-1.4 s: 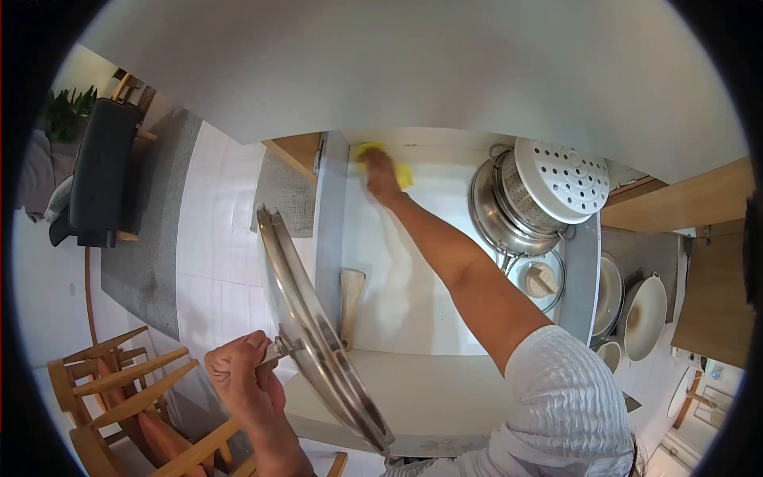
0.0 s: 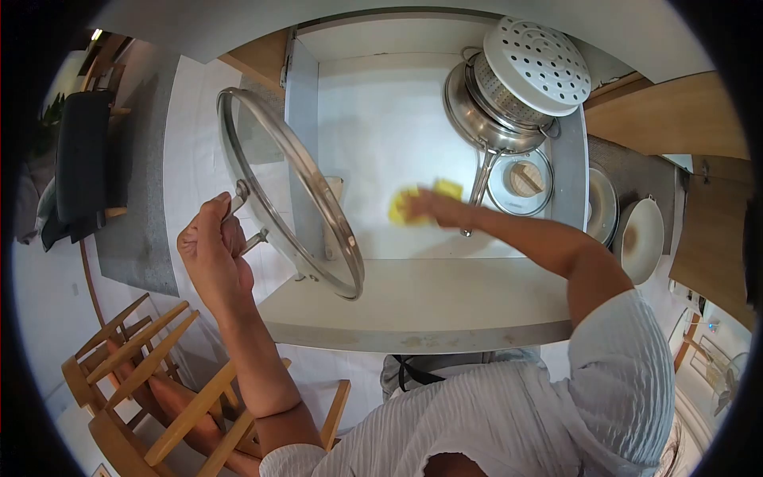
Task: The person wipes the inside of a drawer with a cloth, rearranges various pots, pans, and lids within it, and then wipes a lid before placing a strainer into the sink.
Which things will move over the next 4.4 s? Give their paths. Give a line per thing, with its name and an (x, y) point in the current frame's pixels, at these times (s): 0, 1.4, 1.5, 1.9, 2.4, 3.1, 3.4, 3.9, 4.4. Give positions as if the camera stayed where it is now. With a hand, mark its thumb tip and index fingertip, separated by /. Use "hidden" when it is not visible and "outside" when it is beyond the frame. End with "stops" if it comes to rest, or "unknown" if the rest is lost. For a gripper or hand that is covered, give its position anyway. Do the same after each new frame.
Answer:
yellow cloth: (420, 200) (424, 114) (418, 119) (440, 233) (541, 260) (541, 212) (416, 116) (436, 242) (410, 242)
large glass lid with metal handle: (290, 193) (280, 204) (283, 202) (300, 202) (324, 206) (376, 181) (369, 178) (372, 187) (364, 190)
detachable wooden pan handle: (333, 215) (366, 140) (369, 139) (389, 137) (389, 137) (389, 137) (368, 148) (393, 238) (377, 242)
left hand: (219, 194)/(231, 212) (207, 198)/(217, 223) (209, 197)/(218, 218) (224, 195)/(235, 212) (253, 188)/(260, 214) (317, 155)/(317, 192) (309, 158)/(305, 198) (312, 162)/(306, 203) (315, 171)/(305, 208)
right hand: (428, 209)/(407, 217) (382, 134)/(371, 127) (380, 136)/(369, 127) (441, 262)/(421, 262) (541, 259)/(532, 252) (517, 213)/(538, 196) (383, 139)/(382, 132) (402, 245)/(400, 232) (383, 252)/(379, 243)

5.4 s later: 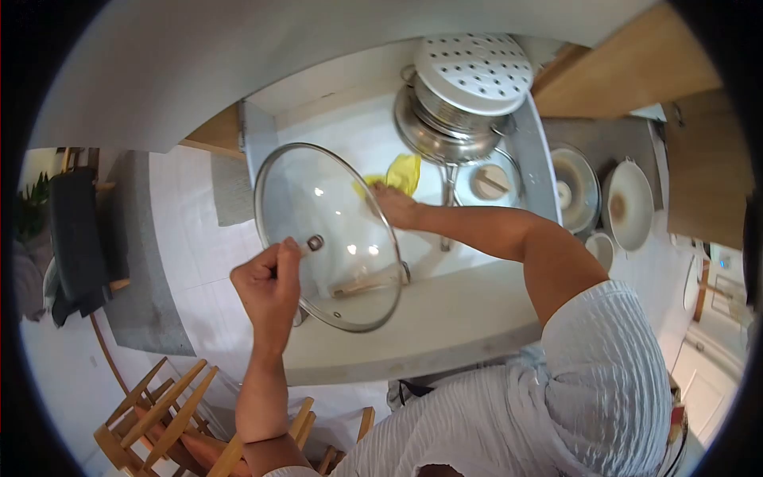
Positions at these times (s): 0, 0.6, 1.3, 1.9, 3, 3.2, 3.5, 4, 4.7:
yellow cloth: (397, 178) (445, 247) (535, 237) (703, 325) (607, 232) (602, 226) (596, 224) (591, 226) (619, 148)
large glass lid with metal handle: (328, 236) (340, 252) (351, 257) (713, 337) (596, 210) (591, 203) (584, 198) (580, 196) (586, 202)
white perforated steamer insert: (475, 72) (475, 72) (475, 72) (475, 72) (475, 72) (475, 72) (471, 64) (358, 136) (334, 136)
left hand: (288, 237)/(288, 271) (307, 238)/(296, 269) (319, 241)/(309, 268) (732, 292)/(703, 305) (490, 117)/(466, 108) (474, 74)/(444, 100) (475, 69)/(457, 74) (358, 143)/(351, 138) (377, 129)/(376, 130)
right hand: (378, 205)/(378, 198) (456, 277)/(439, 278) (544, 253)/(537, 248) (728, 300)/(712, 279) (581, 240)/(581, 222) (576, 235)/(575, 217) (570, 237)/(568, 215) (563, 230)/(562, 209) (592, 135)/(592, 131)

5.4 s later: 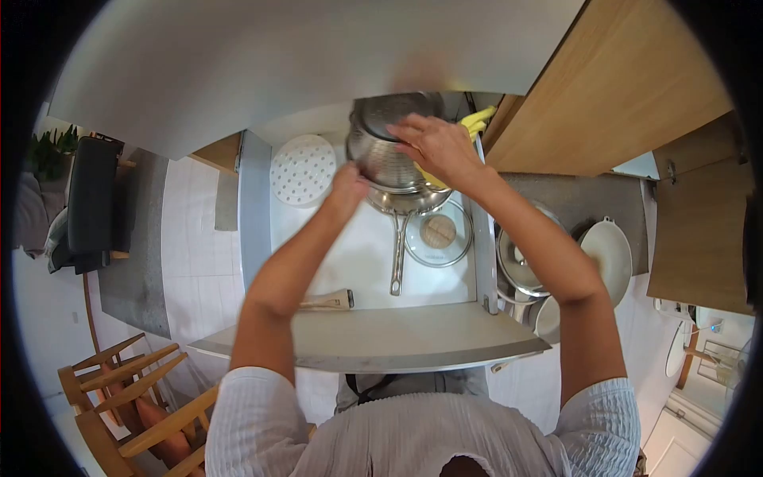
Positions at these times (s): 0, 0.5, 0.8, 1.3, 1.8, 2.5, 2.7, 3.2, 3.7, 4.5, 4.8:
yellow cloth: (465, 134) (432, 285) (413, 277) (414, 275) (439, 214) (440, 165) (447, 152) (422, 206) (394, 248) (428, 191) (444, 133)
steel colander pot: (393, 143) (321, 232) (329, 252) (326, 252) stops
stainless steel frying pan: (405, 197) (405, 197) (407, 170) (407, 165) (414, 136) (401, 119) (404, 117) (399, 131) (389, 147) (365, 148) (330, 169)
small glass lid with wooden knob: (438, 233) (438, 233) (438, 233) (438, 233) (438, 233) (429, 233) (363, 242) (285, 177) (294, 169) (294, 153) hidden
left hand: (360, 157)/(366, 149) (278, 244)/(280, 242) (285, 261)/(289, 256) (291, 260)/(295, 259) (277, 224)/(278, 212) (428, 235)/(428, 230) (363, 231)/(358, 220) (287, 159)/(277, 157) (292, 155)/(282, 156) (332, 181)/(316, 189) (286, 225)/(271, 239)
right hand: (407, 140)/(404, 130) (403, 259)/(425, 257) (390, 255)/(407, 253) (400, 254)/(418, 254) (417, 171)/(414, 178) (429, 114)/(423, 123) (436, 98)/(427, 114) (408, 159)/(396, 168) (372, 210)/(374, 216) (412, 221)/(391, 212) (419, 140)/(417, 123)

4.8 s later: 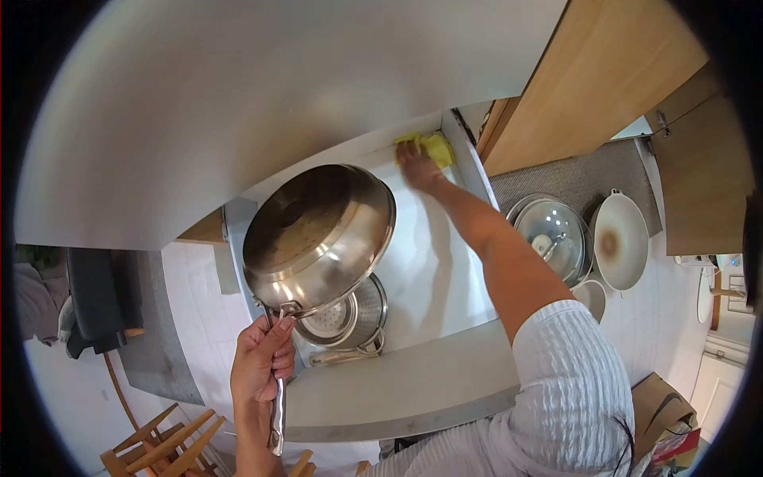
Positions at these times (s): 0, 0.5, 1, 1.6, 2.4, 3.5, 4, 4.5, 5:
yellow cloth: (432, 149) (481, 245) (516, 326) (438, 174) (447, 176) (475, 188) (425, 145) (450, 149) (434, 146)
stainless steel frying pan: (320, 238) (282, 277) (243, 300) (250, 276) (259, 267) (251, 281) (266, 267) (271, 274) (261, 268)
left hand: (289, 316)/(277, 334) (266, 346)/(266, 355) (253, 349)/(253, 358) (252, 342)/(251, 355) (253, 337)/(252, 347) (255, 346)/(253, 358) (262, 341)/(260, 351) (269, 345)/(267, 355) (259, 342)/(258, 352)
right hand: (407, 163)/(400, 144) (477, 274)/(475, 258) (513, 332)/(505, 332) (427, 198)/(396, 192) (435, 166)/(439, 160) (448, 190)/(434, 181) (425, 151)/(423, 136) (422, 95)/(419, 78) (369, 116)/(365, 96)

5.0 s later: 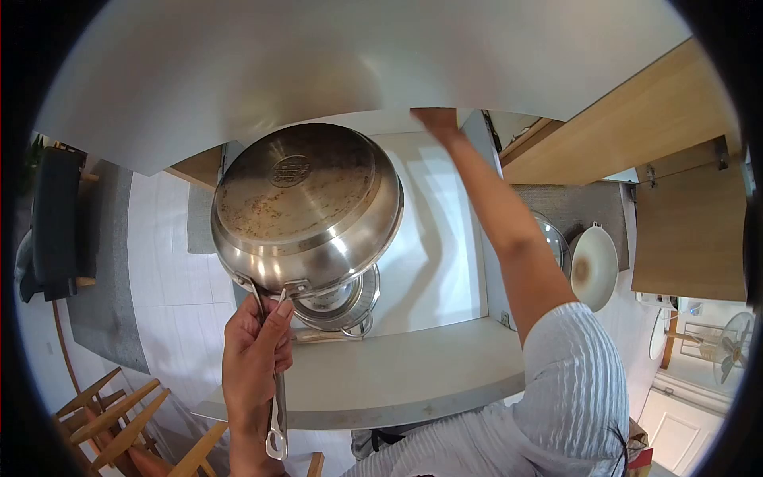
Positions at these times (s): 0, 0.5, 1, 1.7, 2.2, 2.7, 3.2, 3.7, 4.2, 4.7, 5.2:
yellow cloth: (459, 143) (442, 139) (469, 291) (391, 172) (481, 286) (554, 303) (410, 150) (444, 138) (469, 316) (531, 334) (493, 174)
stainless steel frying pan: (308, 209) (309, 208) (312, 218) (307, 203) (327, 243) (318, 246) (317, 209) (320, 212) (323, 242) (328, 258) (323, 247)
left hand: (286, 300)/(278, 314) (282, 295)/(276, 310) (283, 304)/(278, 318) (268, 295)/(268, 309) (296, 316)/(289, 329) (296, 314)/(284, 333) (290, 304)/(284, 320) (290, 299)/(285, 312) (298, 312)/(292, 322) (310, 317)/(302, 327) (305, 312)/(294, 329)
right hand: (419, 96)/(421, 77) (443, 147)/(452, 129) (476, 304)/(473, 290) (377, 178)/(365, 164) (482, 317)/(480, 311) (556, 305)/(548, 304) (372, 161)/(364, 148) (448, 150)/(447, 141) (483, 319)/(471, 306) (522, 344)/(503, 337) (507, 188)/(491, 178)

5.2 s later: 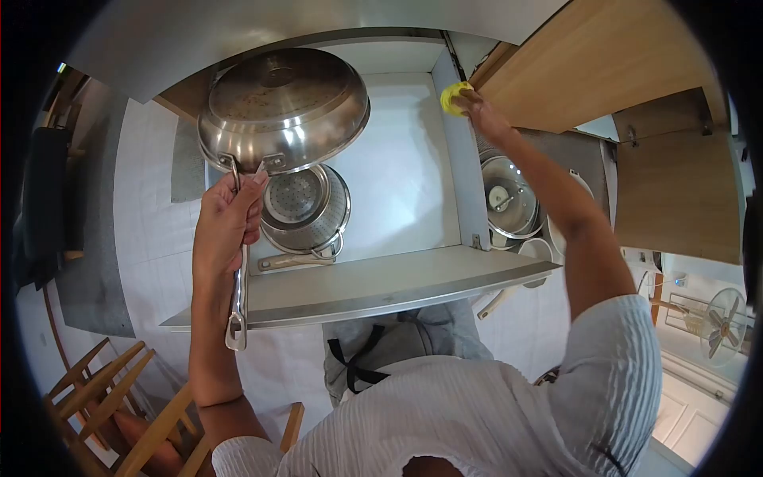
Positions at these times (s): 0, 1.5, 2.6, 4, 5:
yellow cloth: (455, 98) (444, 219) (488, 255) (337, 281) (613, 288)
stainless steel frying pan: (284, 111) (298, 123) (293, 146) (241, 166) (439, 157)
left hand: (263, 169)/(253, 189) (266, 169)/(260, 186) (262, 174)/(261, 190) (205, 187)/(212, 196) (368, 223)/(350, 243)
right hand: (470, 110)/(454, 101) (446, 243)/(437, 248) (510, 271)/(504, 270) (336, 327)/(307, 308) (585, 290)/(580, 277)

